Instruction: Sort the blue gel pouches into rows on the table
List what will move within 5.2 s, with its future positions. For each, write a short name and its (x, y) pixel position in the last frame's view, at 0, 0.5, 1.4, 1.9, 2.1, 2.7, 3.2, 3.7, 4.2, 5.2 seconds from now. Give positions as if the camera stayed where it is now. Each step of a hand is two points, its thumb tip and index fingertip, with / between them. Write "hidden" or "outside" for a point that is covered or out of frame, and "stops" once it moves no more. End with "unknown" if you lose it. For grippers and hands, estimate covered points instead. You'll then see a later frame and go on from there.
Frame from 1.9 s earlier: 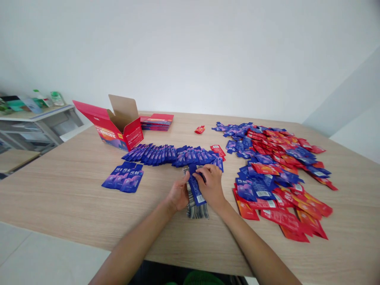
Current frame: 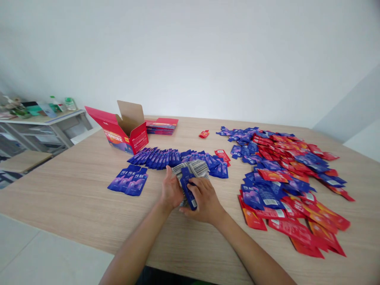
gray striped cloth: (191, 174) (194, 179) (191, 181) (196, 193) (199, 194) (196, 192) (202, 196) (199, 195) (193, 193) (194, 193)
blue gel pouch: (189, 188) (192, 188) (191, 189) (204, 177) (207, 171) (206, 173) (214, 170) (211, 173) (201, 177) (201, 175)
left hand: (169, 165)/(189, 166) (173, 168)/(197, 168) (170, 168)/(195, 166) (183, 174)/(208, 177) (185, 175)/(211, 179) (177, 171)/(204, 173) (189, 178)/(216, 182) (180, 175)/(206, 176) (175, 170)/(200, 171) (184, 172)/(204, 172)
right hand: (181, 209)/(185, 186) (184, 209)/(187, 181) (192, 190)/(187, 174) (200, 179)/(199, 166) (203, 177)/(201, 166) (202, 178)/(199, 167) (210, 172)/(215, 159) (205, 175)/(204, 165) (197, 183)/(196, 170) (203, 183)/(202, 173)

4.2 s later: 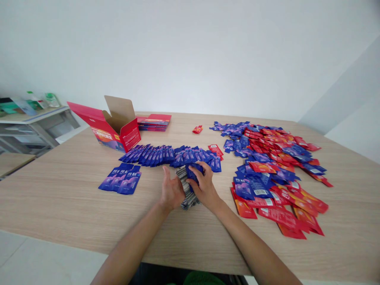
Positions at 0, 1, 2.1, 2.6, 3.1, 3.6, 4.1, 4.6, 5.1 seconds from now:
gray striped cloth: (187, 188) (188, 188) (188, 190) (192, 181) stops
blue gel pouch: (194, 173) (195, 171) (191, 170) (213, 155) (211, 157) (209, 157) stops
left hand: (168, 166)/(194, 166) (177, 168)/(197, 167) (168, 166)/(190, 165) (178, 167)/(192, 166) stops
right hand: (190, 178)/(190, 166) (196, 178)/(195, 168) (200, 169)/(198, 173) (223, 158)/(220, 163) (221, 159)/(218, 163) (219, 160)/(217, 161) (218, 160)/(215, 160) (222, 161)/(215, 156) (226, 161)/(216, 156)

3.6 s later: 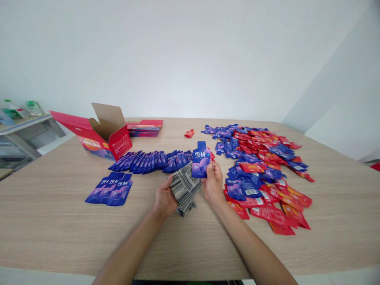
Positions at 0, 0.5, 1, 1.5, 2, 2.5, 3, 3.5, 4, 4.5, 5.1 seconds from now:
blue gel pouch: (201, 162) (200, 162) (199, 161) (199, 162) (197, 167) (197, 168) (196, 168) (197, 169) (198, 169) (200, 170) (202, 168)
right hand: (210, 163)/(208, 165) (209, 164)/(206, 164) (213, 164)/(206, 160) (216, 164)/(207, 160) (207, 165)/(205, 161) (201, 168)/(202, 164) (198, 168)/(202, 166) (200, 168)/(205, 166) (204, 165)/(204, 168) (206, 164)/(205, 167) (210, 162)/(206, 162)

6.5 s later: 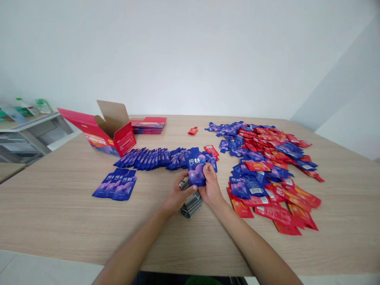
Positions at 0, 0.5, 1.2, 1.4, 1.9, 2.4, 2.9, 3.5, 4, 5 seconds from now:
gray striped cloth: (191, 200) (190, 200) (191, 200) (189, 199) (197, 183) (192, 194) (191, 194) (202, 188) (208, 179) hidden
blue gel pouch: (197, 169) (193, 169) (192, 169) (190, 168) (176, 178) (174, 180) (173, 178) (171, 176) (179, 180) (182, 187)
left hand: (197, 186)/(192, 175) (192, 181)/(190, 183) (189, 179)/(187, 181) (187, 177)/(187, 177) (171, 171)/(185, 174) (171, 171)/(184, 182) (163, 166)/(182, 179) (157, 164)/(181, 174) (175, 168)/(185, 166) (183, 174)/(183, 165)
right hand: (205, 165)/(205, 169) (201, 167)/(201, 172) (199, 169)/(195, 168) (191, 176)/(189, 173) (176, 200)/(172, 187) (194, 173)/(194, 168) (190, 180)/(192, 172) (203, 171)/(203, 172) (215, 163)/(218, 163) unknown

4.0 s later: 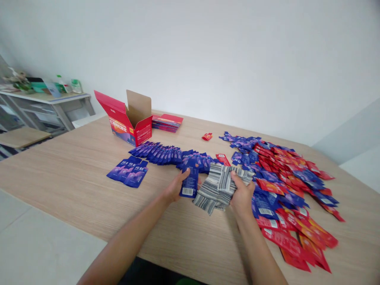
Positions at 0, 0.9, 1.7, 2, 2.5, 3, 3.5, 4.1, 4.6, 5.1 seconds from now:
gray striped cloth: (220, 187) hidden (205, 184) (208, 192) (204, 185) (214, 191) (207, 183) (207, 195) (206, 191) (204, 187)
blue gel pouch: (190, 180) (191, 187) (195, 197) (196, 195) (195, 198) (196, 195) (196, 198) (195, 195) stops
left hand: (189, 167)/(197, 168) (195, 175)/(195, 167) (205, 185)/(209, 182) (204, 185)/(207, 182) (203, 183)/(207, 181) (203, 183)/(206, 182) (204, 185)/(205, 187) (200, 183)/(203, 186) stops

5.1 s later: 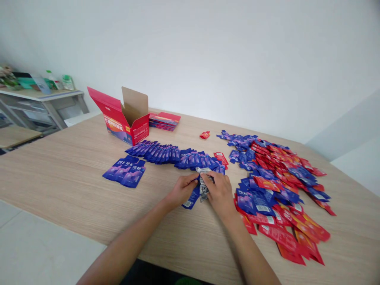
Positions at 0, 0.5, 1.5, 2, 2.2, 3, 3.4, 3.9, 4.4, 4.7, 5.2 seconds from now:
gray striped cloth: (203, 185) (209, 190) (222, 195) (212, 196) (210, 196) (209, 199) (208, 199) (207, 199) (207, 198) (207, 199) (204, 198)
blue gel pouch: (192, 195) (192, 189) (209, 185) (200, 173) (197, 170) (199, 172) (198, 170) (198, 170) (198, 170) (198, 170) (192, 174)
left hand: (199, 181)/(204, 183) (198, 176)/(198, 175) (205, 187)/(205, 178) (196, 174)/(193, 162) (194, 172)/(191, 160) (196, 172)/(197, 178) (195, 172)/(196, 177) (194, 171)/(196, 176) (195, 173)/(195, 177) (194, 172)/(197, 174) (191, 170)/(194, 164)
right hand: (210, 183)/(200, 174) (212, 175)/(210, 174) (218, 168)/(220, 170) (212, 171)/(214, 173) (205, 176)/(209, 176) (206, 175)/(209, 175) (206, 175)/(210, 175) (206, 175)/(208, 175) (205, 175)/(208, 176) (204, 174)/(208, 174) (200, 176)/(204, 177)

